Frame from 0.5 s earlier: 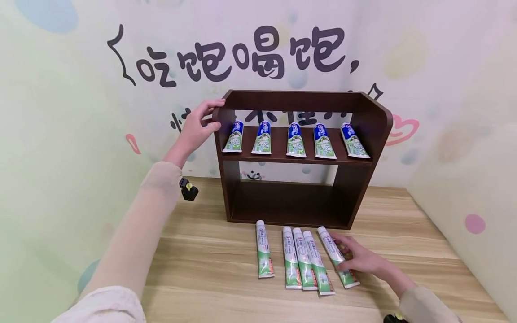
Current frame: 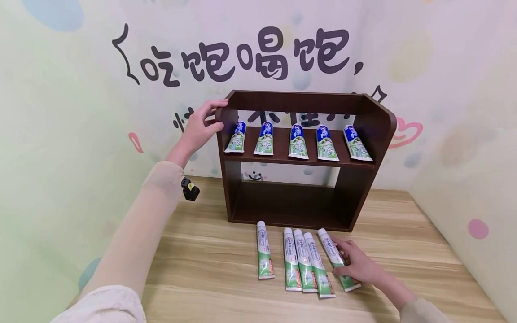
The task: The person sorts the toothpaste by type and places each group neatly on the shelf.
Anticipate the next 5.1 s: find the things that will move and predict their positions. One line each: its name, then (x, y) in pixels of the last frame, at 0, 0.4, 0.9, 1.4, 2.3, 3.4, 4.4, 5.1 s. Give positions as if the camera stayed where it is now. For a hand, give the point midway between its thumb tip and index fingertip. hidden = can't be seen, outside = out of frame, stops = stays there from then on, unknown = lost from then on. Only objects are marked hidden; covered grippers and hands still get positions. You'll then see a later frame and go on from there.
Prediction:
white and green toothpaste tube: (338, 260) (336, 260) (336, 260) (337, 260) (325, 236) (282, 203) (260, 184) (251, 192)
right hand: (329, 255) (328, 253) (329, 251) (330, 250) (322, 229) (282, 197) (263, 179) (254, 191)

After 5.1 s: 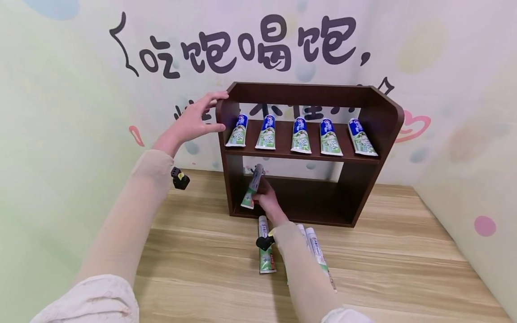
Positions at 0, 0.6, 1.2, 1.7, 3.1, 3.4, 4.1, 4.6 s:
white and green toothpaste tube: (253, 188) (245, 192) stops
right hand: (256, 186) (247, 192) (243, 196) (245, 201) (244, 202) (243, 202) (252, 192) (267, 195)

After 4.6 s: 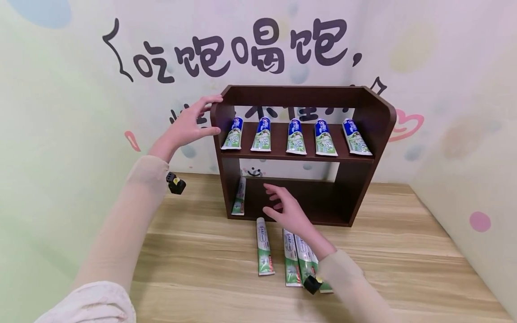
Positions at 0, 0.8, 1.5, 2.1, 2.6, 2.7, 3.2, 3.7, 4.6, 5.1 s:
right hand: (263, 197) (301, 215) (317, 232) (317, 245) (314, 250) (314, 250) (314, 252) stops

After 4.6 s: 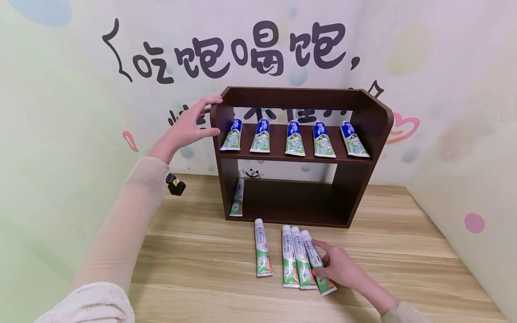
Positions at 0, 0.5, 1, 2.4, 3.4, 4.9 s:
white and green toothpaste tube: (317, 264) (318, 264) (318, 263) (318, 264) (312, 248) (285, 209)
right hand: (311, 256) (311, 255) (312, 255) (315, 255) (310, 241) (286, 206)

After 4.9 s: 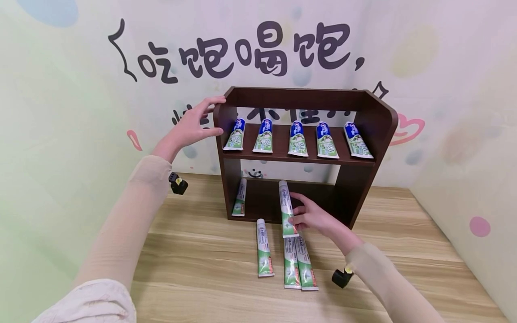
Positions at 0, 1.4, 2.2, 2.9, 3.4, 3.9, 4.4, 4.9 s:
white and green toothpaste tube: (288, 210) (266, 186) (261, 188) (261, 194) (260, 196) stops
right hand: (289, 206) (268, 184) (263, 186) (262, 193) (261, 196) stops

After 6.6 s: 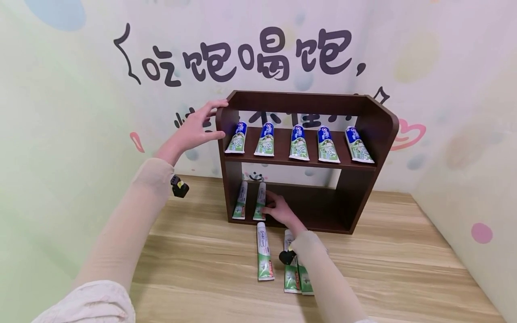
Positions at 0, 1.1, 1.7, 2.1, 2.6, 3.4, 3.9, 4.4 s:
right hand: (263, 199) (284, 210) (297, 230) (301, 238) (302, 249) (298, 256) (299, 256) (301, 251)

